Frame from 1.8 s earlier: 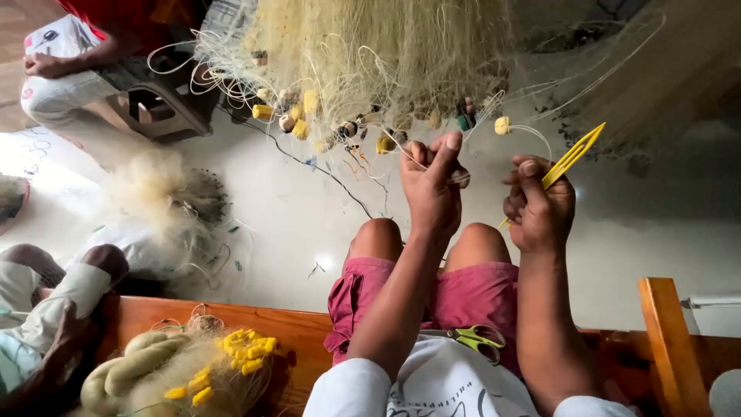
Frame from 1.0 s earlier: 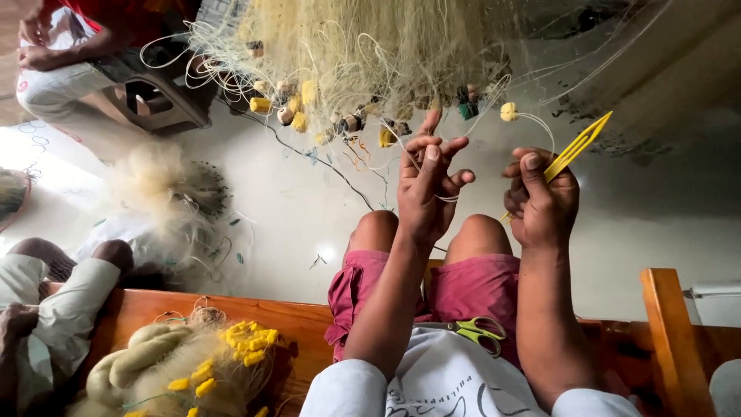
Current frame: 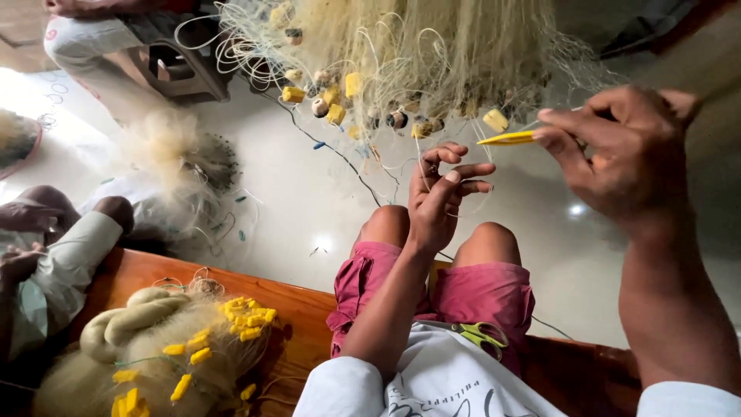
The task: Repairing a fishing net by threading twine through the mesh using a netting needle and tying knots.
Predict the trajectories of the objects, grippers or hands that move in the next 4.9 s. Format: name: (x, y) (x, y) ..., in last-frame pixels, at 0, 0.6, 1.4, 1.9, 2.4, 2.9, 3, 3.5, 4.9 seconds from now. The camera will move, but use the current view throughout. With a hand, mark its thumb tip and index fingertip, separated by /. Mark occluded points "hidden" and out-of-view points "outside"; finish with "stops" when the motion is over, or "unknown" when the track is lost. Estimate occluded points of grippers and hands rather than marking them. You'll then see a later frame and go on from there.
yellow netting needle: (527, 137) (459, 153) (530, 403) (638, 269) (485, 151) (543, 176) (644, 207) (465, 277) (446, 304)
pale fishing net with floats and weights: (411, 60) (409, 54) (408, 50) (407, 54) (408, 60) (408, 65) (407, 67) (418, 72) (418, 78)
left hand: (456, 175)/(454, 164) (484, 187)/(493, 161) (459, 169)/(438, 148) (422, 157)/(426, 151) (425, 176)/(431, 157) (445, 167)/(445, 161) (437, 167)/(442, 160) (431, 165)/(438, 162) (434, 182)/(440, 181)
right hand: (537, 134)/(545, 115) (470, 162)/(468, 127) (516, 393)/(503, 383) (740, 348)/(691, 305) (507, 160)/(496, 142) (531, 176)/(517, 165) (616, 206)/(597, 188) (470, 268)/(452, 244) (464, 288)/(433, 277)

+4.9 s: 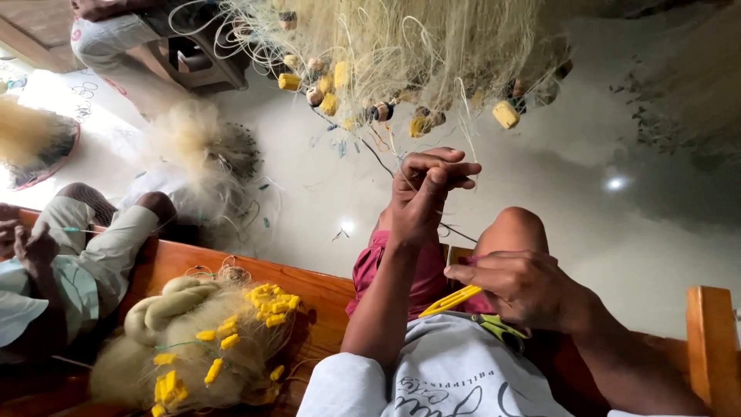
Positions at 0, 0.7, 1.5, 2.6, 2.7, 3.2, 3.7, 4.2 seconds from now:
yellow netting needle: (454, 299) (504, 117) (600, 117) (588, 295) (546, 307) (500, 119) (502, 122) (688, 214)
pale fishing net with floats and weights: (417, 56) (393, 30) (414, 24) (409, 41) (406, 39) (404, 36) (405, 36) (416, 37)
left hand: (439, 170)/(445, 168) (421, 123)/(422, 141) (480, 112)/(486, 119) (463, 144)/(449, 143) (470, 151)/(450, 143) (429, 126)/(431, 134) (443, 124)/(448, 136) (485, 123)/(490, 129)
right hand: (474, 282)/(440, 271) (535, 114)/(530, 85) (572, 128)/(562, 128) (529, 276)/(513, 265) (517, 302)/(502, 264) (524, 117)/(523, 100) (522, 118)/(522, 109) (652, 201)/(624, 181)

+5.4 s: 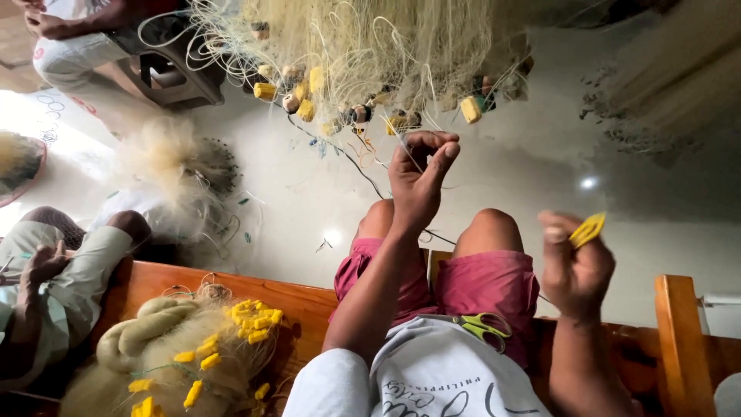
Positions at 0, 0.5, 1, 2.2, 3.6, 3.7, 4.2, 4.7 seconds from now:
yellow netting needle: (586, 231) (499, 289) (459, 330) (500, 242) (493, 173) (493, 176) (493, 179) (500, 149)
green-handled scissors: (475, 324) (475, 324) (466, 324) (501, 235) (471, 155) (472, 158) (472, 164) (488, 136)
pale fishing net with floats and weights: (388, 60) (384, 48) (390, 52) (379, 37) (385, 41) (387, 42) (390, 49) (383, 39)
left hand: (453, 150)/(440, 147) (438, 162)/(430, 147) (456, 155)/(463, 150) (431, 149)/(436, 149) (437, 195)/(400, 159) (438, 199)/(402, 162) (445, 205)/(408, 169) (390, 156)/(410, 148)
right hand: (554, 233)/(547, 216) (492, 268)/(494, 266) (488, 312)/(485, 322) (523, 256)/(507, 240) (505, 173)/(492, 134) (502, 176)/(491, 138) (507, 181)/(492, 143) (466, 159)/(469, 143)

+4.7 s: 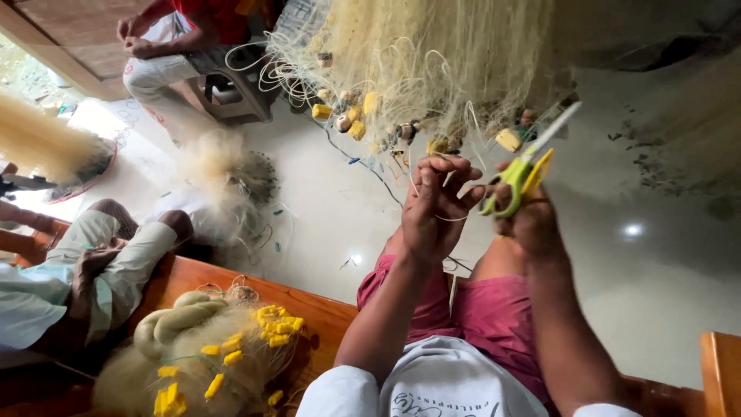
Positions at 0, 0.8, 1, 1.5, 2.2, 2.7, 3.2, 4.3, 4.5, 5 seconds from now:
yellow netting needle: (535, 176) (631, 195) (627, 198) (610, 201) (588, 217) (550, 258) (528, 246) (527, 236) (527, 240) (537, 242)
green-handled scissors: (523, 162) (607, 186) (604, 188) (598, 190) (588, 203) (540, 238) (510, 226) (507, 213) (510, 215) (520, 215)
pale fishing net with floats and weights: (431, 70) (436, 66) (439, 69) (442, 84) (444, 89) (435, 93) (438, 91) (447, 101) stops
left hand: (428, 173)/(447, 168) (434, 168)/(452, 144) (441, 173)/(461, 150) (445, 184)/(455, 172) (439, 187)/(449, 185) (452, 196)/(454, 195) (439, 196)/(444, 192) (446, 196)/(451, 195) (447, 197)/(452, 195) (454, 190)/(447, 177)
right hand: (501, 183)/(504, 169) (570, 172)/(601, 168) (565, 174)/(598, 169) (548, 177)/(581, 173) (527, 197)/(556, 188) (530, 255)/(549, 217) (506, 247)/(516, 211) (528, 238)/(513, 201) (535, 240)/(516, 202) (515, 230)/(526, 203)

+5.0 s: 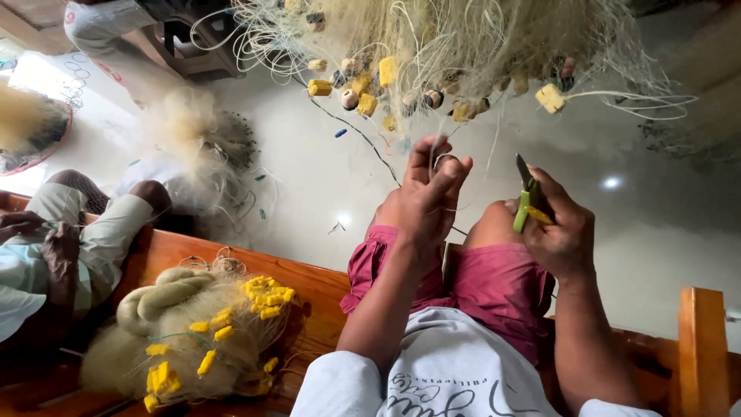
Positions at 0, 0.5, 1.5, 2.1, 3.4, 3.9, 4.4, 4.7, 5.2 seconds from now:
yellow netting needle: (537, 214) (524, 217) (533, 201) (548, 227) (588, 143) (593, 182) (570, 184) (556, 183) (655, 139)
green-handled scissors: (527, 191) (517, 191) (521, 181) (536, 207) (487, 317) stops
pale fishing net with floats and weights: (440, 52) (422, 40) (420, 49) (421, 50) outside outside (436, 6) (428, 10) (437, 15)
left hand: (450, 161)/(442, 146) (428, 147)/(435, 148) (458, 158)/(463, 158) (449, 155)/(456, 152) (438, 148)/(447, 138) (438, 160)/(439, 158) (445, 165)/(434, 165) (449, 167)/(436, 171) (482, 179)/(459, 181)
right hand: (514, 202)/(528, 173) (504, 205)/(517, 172) (517, 197)/(529, 161) (525, 220)/(531, 192) (540, 121)/(534, 118) (551, 157)/(549, 149) (520, 167)/(516, 161) (503, 167)/(499, 165) (718, 148)/(616, 124)

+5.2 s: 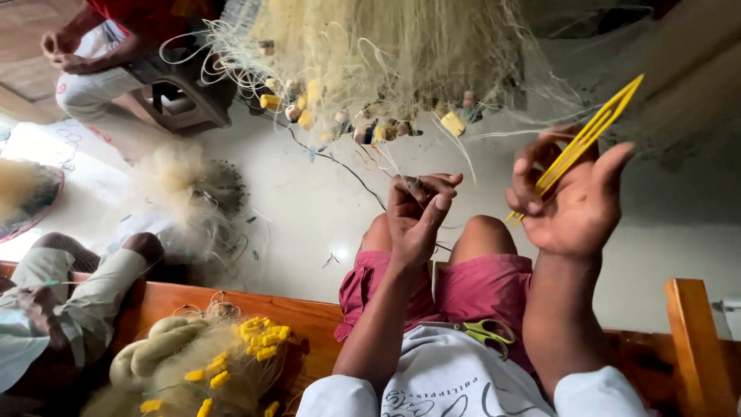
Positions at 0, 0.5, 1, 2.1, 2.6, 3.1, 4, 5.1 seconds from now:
yellow netting needle: (575, 148) (570, 131) (605, 134) (628, 246) (653, 240) (673, 236) (467, 179) (471, 177)
pale fishing net with floats and weights: (382, 64) (383, 65) (373, 78) (370, 90) (368, 90) (368, 95) stops
left hand: (442, 198)/(423, 201) (496, 227)/(453, 207) (453, 209)/(422, 203) (421, 211)/(393, 208) (411, 201)/(381, 195) (409, 207)/(384, 206) (410, 204)/(397, 213) (418, 203)/(400, 214)
right hand: (625, 150)/(543, 139) (640, 125)/(543, 113) (620, 133)/(570, 148) (697, 257)/(680, 254) unknown

